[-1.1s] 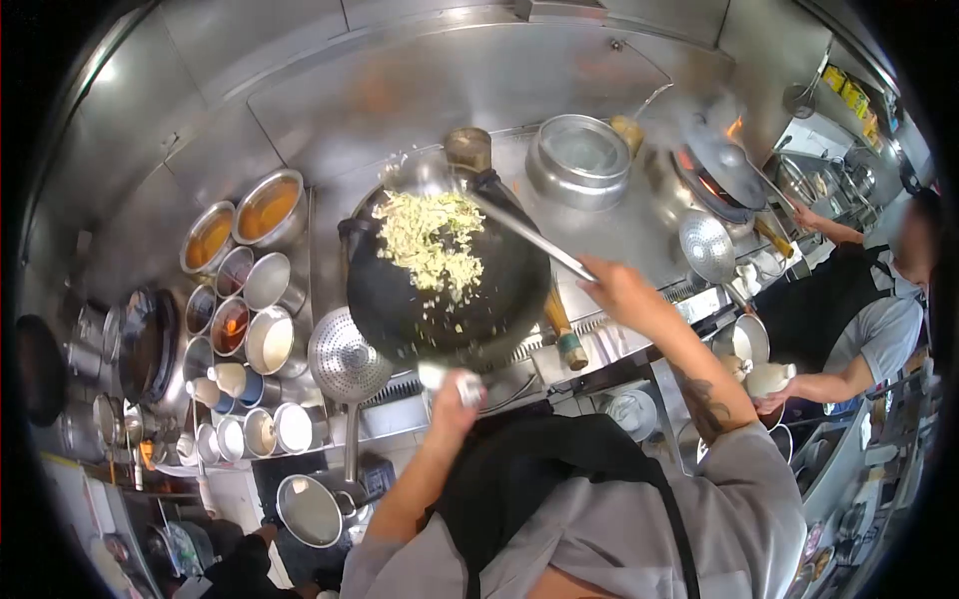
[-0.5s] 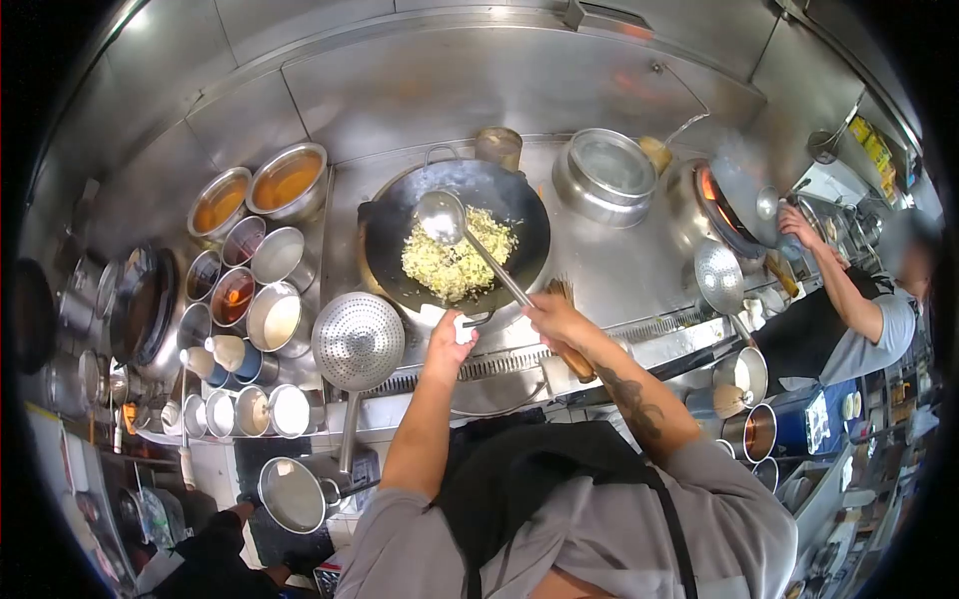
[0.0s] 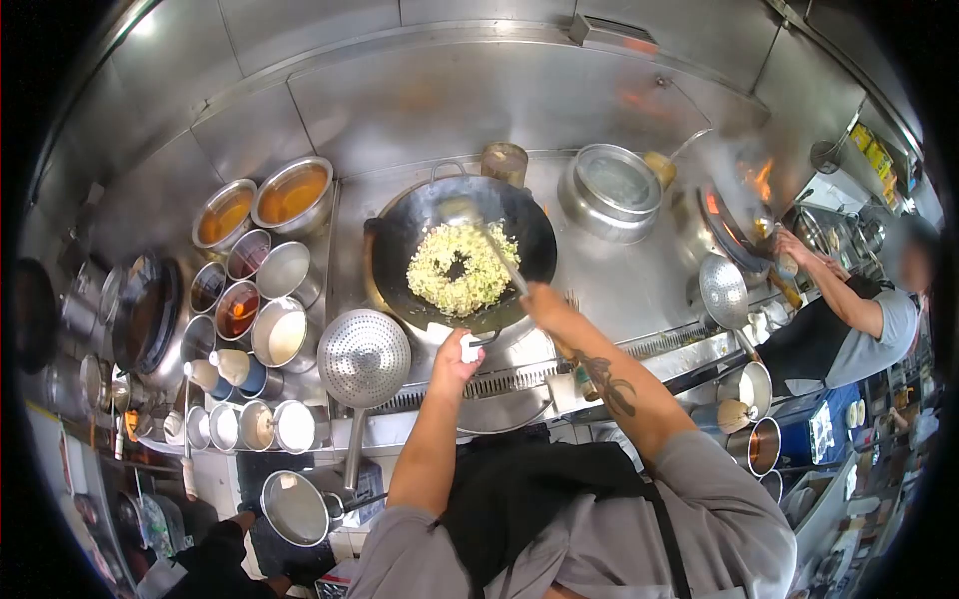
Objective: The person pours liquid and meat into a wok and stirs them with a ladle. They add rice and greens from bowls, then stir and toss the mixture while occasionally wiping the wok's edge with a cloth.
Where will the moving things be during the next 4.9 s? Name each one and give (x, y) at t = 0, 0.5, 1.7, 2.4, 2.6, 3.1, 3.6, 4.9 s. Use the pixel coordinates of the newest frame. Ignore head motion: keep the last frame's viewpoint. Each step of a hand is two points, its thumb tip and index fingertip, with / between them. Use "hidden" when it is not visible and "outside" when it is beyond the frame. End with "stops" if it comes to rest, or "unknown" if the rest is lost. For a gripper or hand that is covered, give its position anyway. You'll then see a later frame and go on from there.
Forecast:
black wok: (463, 253) (476, 300) (481, 288) (466, 261) (481, 301) (496, 304) (474, 280) (478, 260)
long steel ladle: (491, 244) (528, 297) (545, 306) (530, 294) (532, 290) (551, 281) (522, 286) (583, 225)
white cloth: (457, 341) (479, 384) (478, 406) (462, 343) (488, 385) (502, 426) (465, 376) (434, 371)
left hand: (467, 328)/(466, 329) (482, 356)/(485, 356) (480, 383)/(483, 386) (468, 332)/(470, 334) (483, 363)/(489, 361) (504, 398)/(510, 401) (481, 372)/(484, 374) (447, 358)/(450, 363)
right hand: (529, 300)/(534, 296) (604, 340)/(599, 321) (628, 332)/(618, 322) (594, 321)/(590, 312) (606, 321)/(602, 313) (621, 316)/(619, 301) (595, 328)/(587, 308) (606, 325)/(611, 301)

